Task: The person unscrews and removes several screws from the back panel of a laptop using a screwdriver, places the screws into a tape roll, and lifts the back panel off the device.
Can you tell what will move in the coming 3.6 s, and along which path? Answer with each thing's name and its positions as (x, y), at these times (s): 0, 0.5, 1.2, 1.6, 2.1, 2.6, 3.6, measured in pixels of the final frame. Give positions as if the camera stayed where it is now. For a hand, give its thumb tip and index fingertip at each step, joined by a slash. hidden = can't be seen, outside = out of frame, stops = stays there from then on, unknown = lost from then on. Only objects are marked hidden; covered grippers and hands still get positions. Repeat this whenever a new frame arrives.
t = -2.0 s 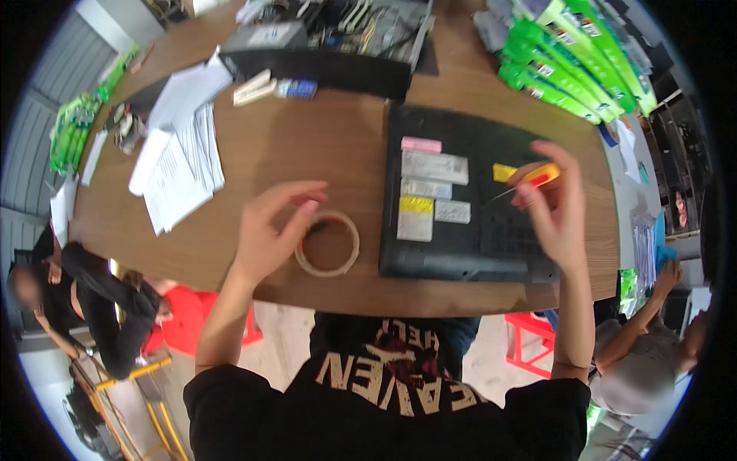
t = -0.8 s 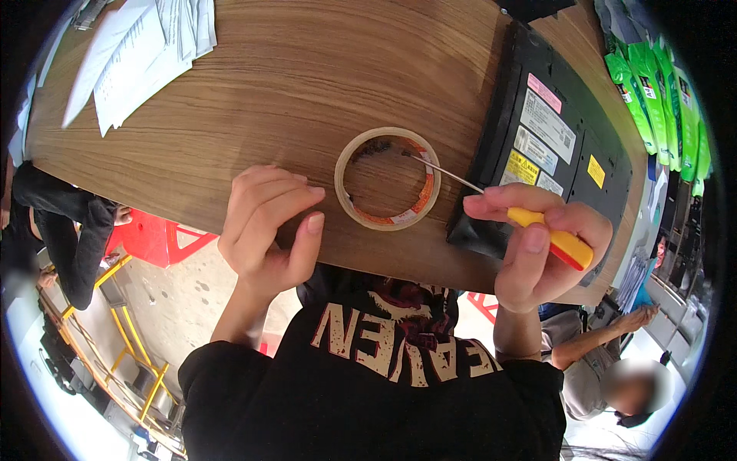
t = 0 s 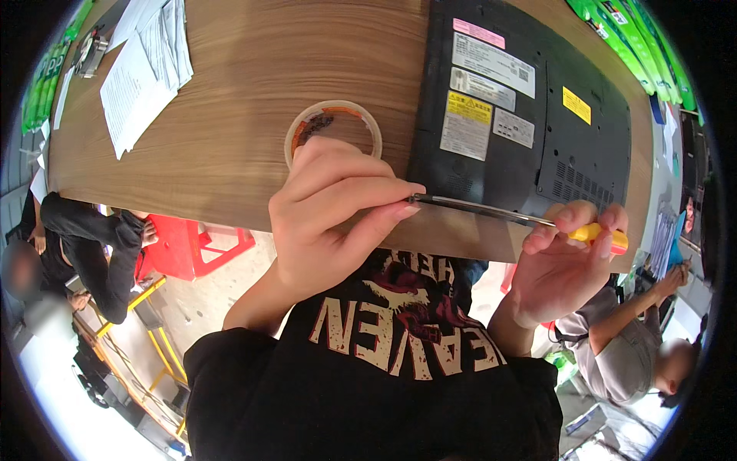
yellow and red screwdriver: (571, 234) (582, 248) (595, 252) (636, 256) (664, 213) (659, 154) (653, 155)
small black screw: (412, 198) (451, 214) (479, 210) (572, 214) (613, 189) (571, 125) (564, 134)
left hand: (395, 202)/(404, 186) (431, 216)/(441, 203) (466, 231)/(486, 195) (261, 77)/(273, 54) (210, 117)/(210, 113) (213, 115)/(208, 102) (209, 120)/(206, 107)
right hand: (620, 238)/(609, 211) (627, 254)/(616, 228) (625, 264)/(618, 240) (651, 266)/(652, 248) (680, 222)/(675, 207) (671, 150)/(671, 136) (661, 146)/(666, 148)

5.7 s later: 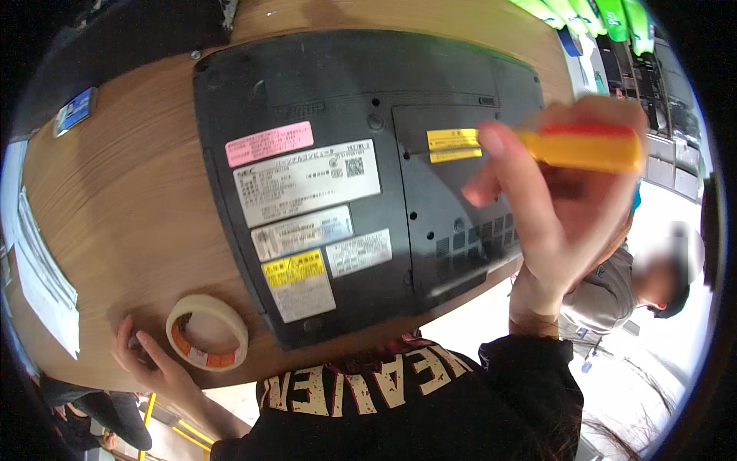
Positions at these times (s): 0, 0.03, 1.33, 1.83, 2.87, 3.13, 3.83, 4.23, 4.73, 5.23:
yellow and red screwdriver: (521, 145) (512, 134) (534, 103) (470, 39) (528, 102) (540, 120) (546, 109) (509, 93) (555, 87) (603, 150)
left hand: (136, 338)/(125, 324) (136, 338)/(125, 324) (134, 355)/(122, 342) (443, 101)/(421, 89) (500, 98)/(498, 69) (509, 86)/(510, 61) (485, 106)/(482, 65) (498, 105)/(485, 69) (306, 82)/(333, 57) (95, 265)/(104, 247)
right hand: (495, 138)/(554, 99) (489, 127)/(548, 89) (619, 39)/outside (485, 83)/(512, 84) (528, 66)/(553, 86) (633, 137)/(614, 82) (661, 191)/(628, 126) (549, 63)/(563, 68) (533, 90)/(552, 99) (643, 139)/(627, 116)

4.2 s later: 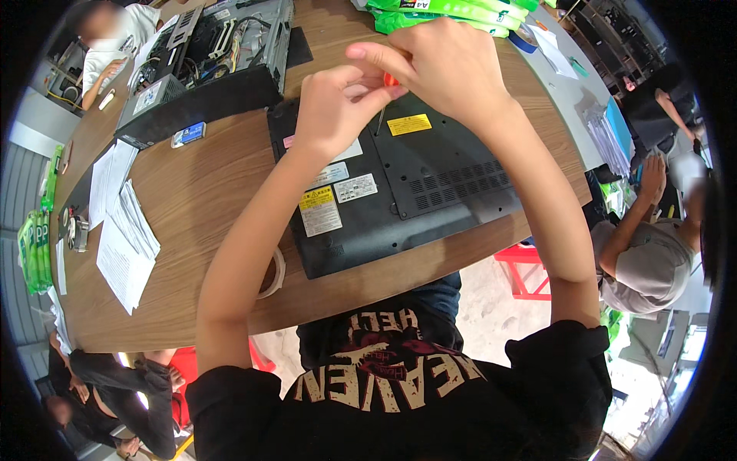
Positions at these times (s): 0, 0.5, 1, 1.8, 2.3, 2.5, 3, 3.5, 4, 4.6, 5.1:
yellow and red screwdriver: (388, 83) (391, 66) (454, 76) (510, 120) (536, 131) (546, 136) (562, 150) (567, 155) (560, 145) (535, 135) (536, 135)
small black screw: hidden hidden (382, 112) (430, 170) (472, 187) (485, 193) (496, 187) (499, 185) (490, 184) (454, 166) (457, 162)
left hand: (392, 92)/(386, 80) (304, 107)/(316, 98) (190, 212)/(198, 208) (183, 216)/(191, 213) (180, 213)/(194, 221) (181, 214)/(195, 221) (181, 213)/(196, 221) (190, 209)/(198, 222) (192, 209)/(202, 217) (185, 218)/(195, 231) (188, 211)/(196, 225)
right hand: (374, 60)/(404, 55) (373, 73)/(400, 72) (471, 49)/(463, 48) (532, 86)/(517, 87) (551, 103)/(541, 107) (563, 108)/(548, 110) (578, 127)/(570, 114) (588, 137)/(576, 132) (580, 127)/(571, 119) (540, 125)/(557, 106) (531, 113)/(577, 102)

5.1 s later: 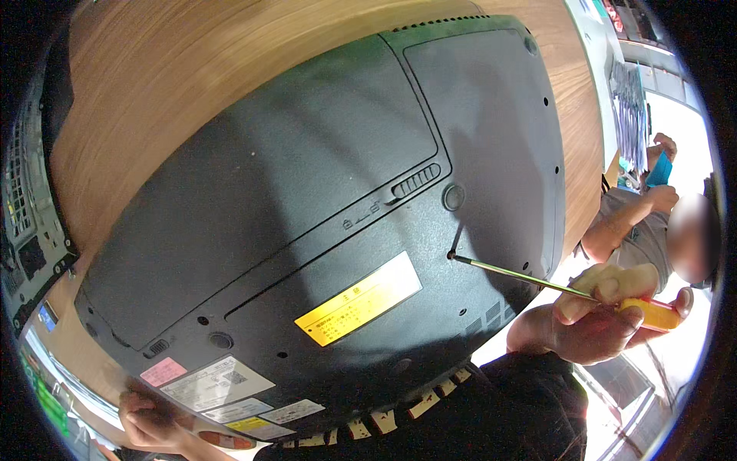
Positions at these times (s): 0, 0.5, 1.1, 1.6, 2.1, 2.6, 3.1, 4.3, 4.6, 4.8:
yellow and red screwdriver: (615, 307) (608, 307) (587, 355) (593, 325) (573, 283) (351, 52) hidden (335, 63) (362, 14) (372, 23)
small black screw: (454, 256) (465, 235) hidden hidden hidden hidden hidden hidden hidden hidden
left hand: (128, 413)/(138, 399) (121, 417)/(129, 400) (122, 412)/(123, 387) (120, 396)/(130, 381) (113, 374)/(122, 362) (104, 395)/(109, 377) unknown
right hand: (637, 332)/(689, 289) (635, 312)/(674, 292) (607, 359)/(623, 341) (598, 300)/(579, 274) (635, 352)/(633, 234) outside unknown

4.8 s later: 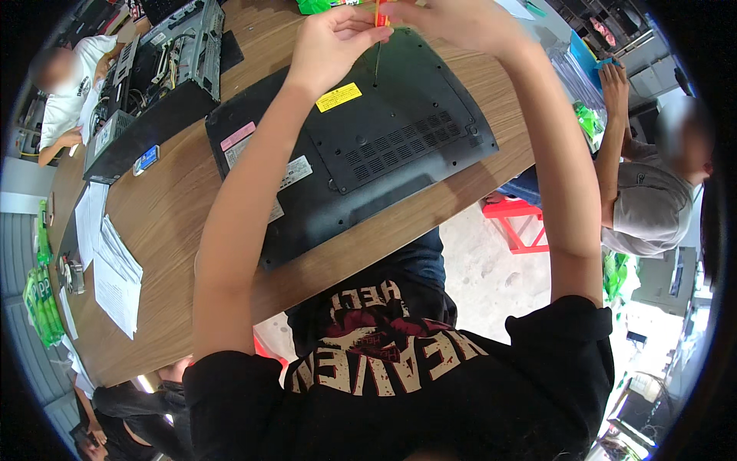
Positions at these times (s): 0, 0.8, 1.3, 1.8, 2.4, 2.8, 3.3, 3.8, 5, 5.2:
yellow and red screwdriver: (381, 27) (379, 32) (386, 37) (415, 25) (429, 3) (245, 277) (238, 264) (433, 66) (359, 68) (313, 74)
small black screw: hidden hidden hidden hidden hidden hidden (214, 268) (345, 128) (314, 113) hidden
left hand: (384, 33)/(385, 23) (380, 28)/(383, 19) (389, 31)/(397, 33) (195, 165)/(202, 137) (233, 309)/(193, 292) (242, 316)/(189, 303) (224, 322)/(206, 314) (196, 335)/(187, 325) (190, 340)/(190, 334) (194, 341)/(193, 335)
right hand: (376, 4)/(378, 5) (388, 6)/(378, 1) (396, 13)/(401, 9) (405, 20)/(401, 5) outside (251, 288)/(239, 260) (241, 279)/(231, 233) (433, 40)/(465, 16) (371, 72)/(354, 39) (322, 86)/(302, 60)

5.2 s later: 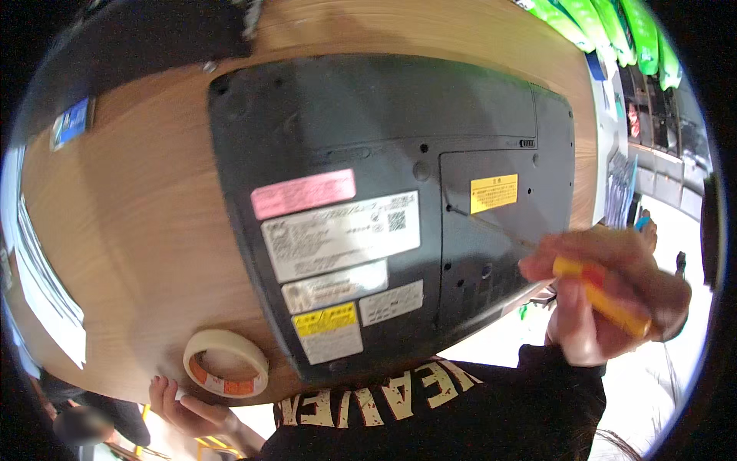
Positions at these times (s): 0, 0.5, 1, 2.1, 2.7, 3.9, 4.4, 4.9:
yellow and red screwdriver: (560, 267) (584, 238) (580, 246) (580, 246) (611, 248) (548, 214) (552, 208) (575, 204)
left hand: (176, 396)/(167, 383) (183, 395)/(176, 385) (181, 394)/(177, 385) (178, 383)/(174, 375) (170, 388)/(166, 379) (499, 183)/(498, 163) (521, 207)/(519, 177) (507, 257)/(542, 184)
right hand: (557, 299)/(584, 275) (636, 235)/(632, 242) (612, 264)/(620, 235) (595, 222)/(598, 225) (581, 232)/(590, 220) (628, 288)/(633, 274) (621, 242)/(651, 206) (609, 191)/(597, 174)

